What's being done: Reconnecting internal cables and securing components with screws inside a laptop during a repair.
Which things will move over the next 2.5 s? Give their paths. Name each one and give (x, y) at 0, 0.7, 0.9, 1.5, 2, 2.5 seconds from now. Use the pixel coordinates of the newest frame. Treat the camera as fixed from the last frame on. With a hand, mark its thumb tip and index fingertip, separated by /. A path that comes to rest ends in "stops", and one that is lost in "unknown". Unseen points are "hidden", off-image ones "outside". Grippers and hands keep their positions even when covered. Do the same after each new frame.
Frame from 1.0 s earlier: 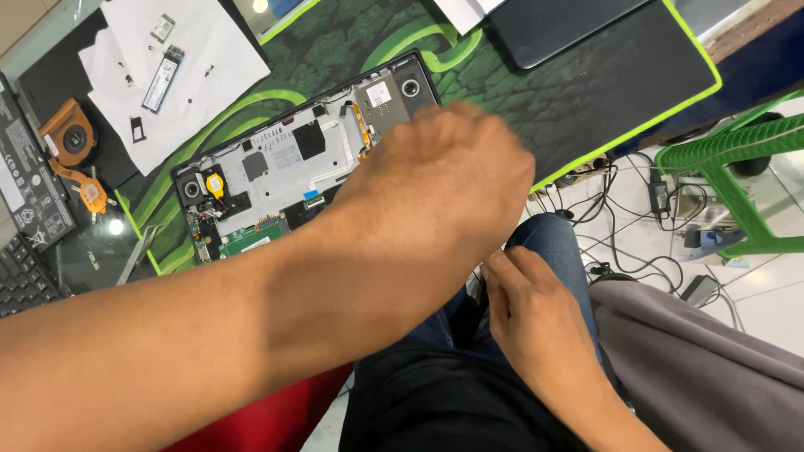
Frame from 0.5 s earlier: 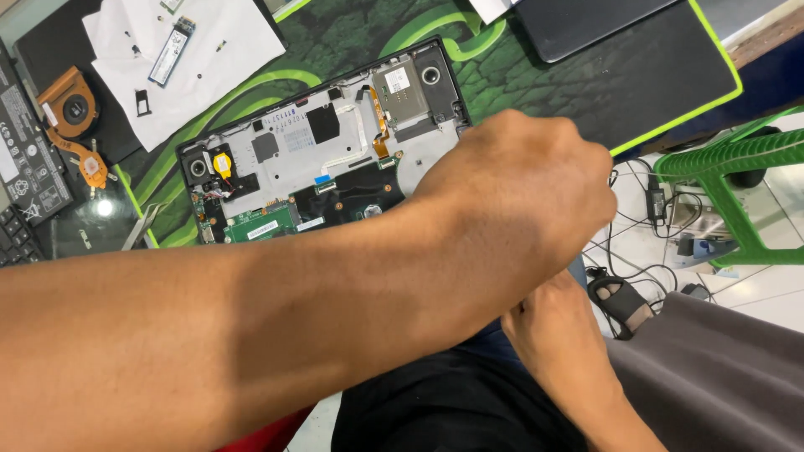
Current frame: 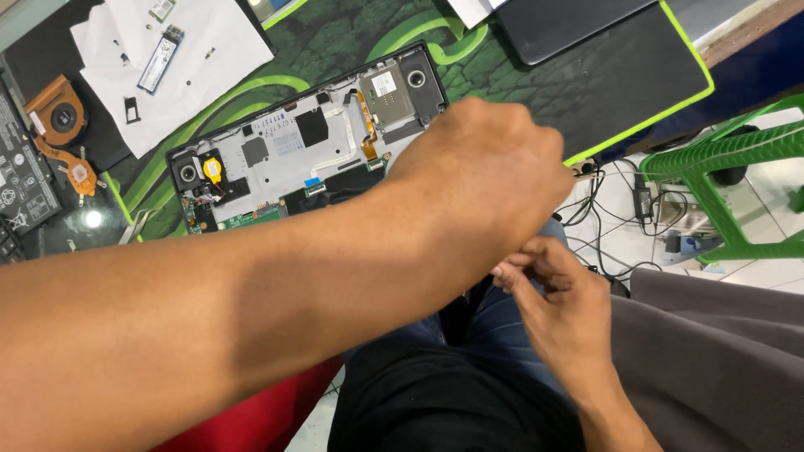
left hand: (482, 215)/(495, 218) (403, 292)/(390, 299) (392, 314)/(382, 315) (436, 313)/(502, 268) (427, 229)/(447, 240) (457, 220)/(469, 232)
right hand: (497, 265)/(504, 264) (533, 243)/(522, 240) (534, 242)/(517, 247) (545, 231)/(533, 257) (564, 214)/(526, 211) (501, 233)/(487, 236)

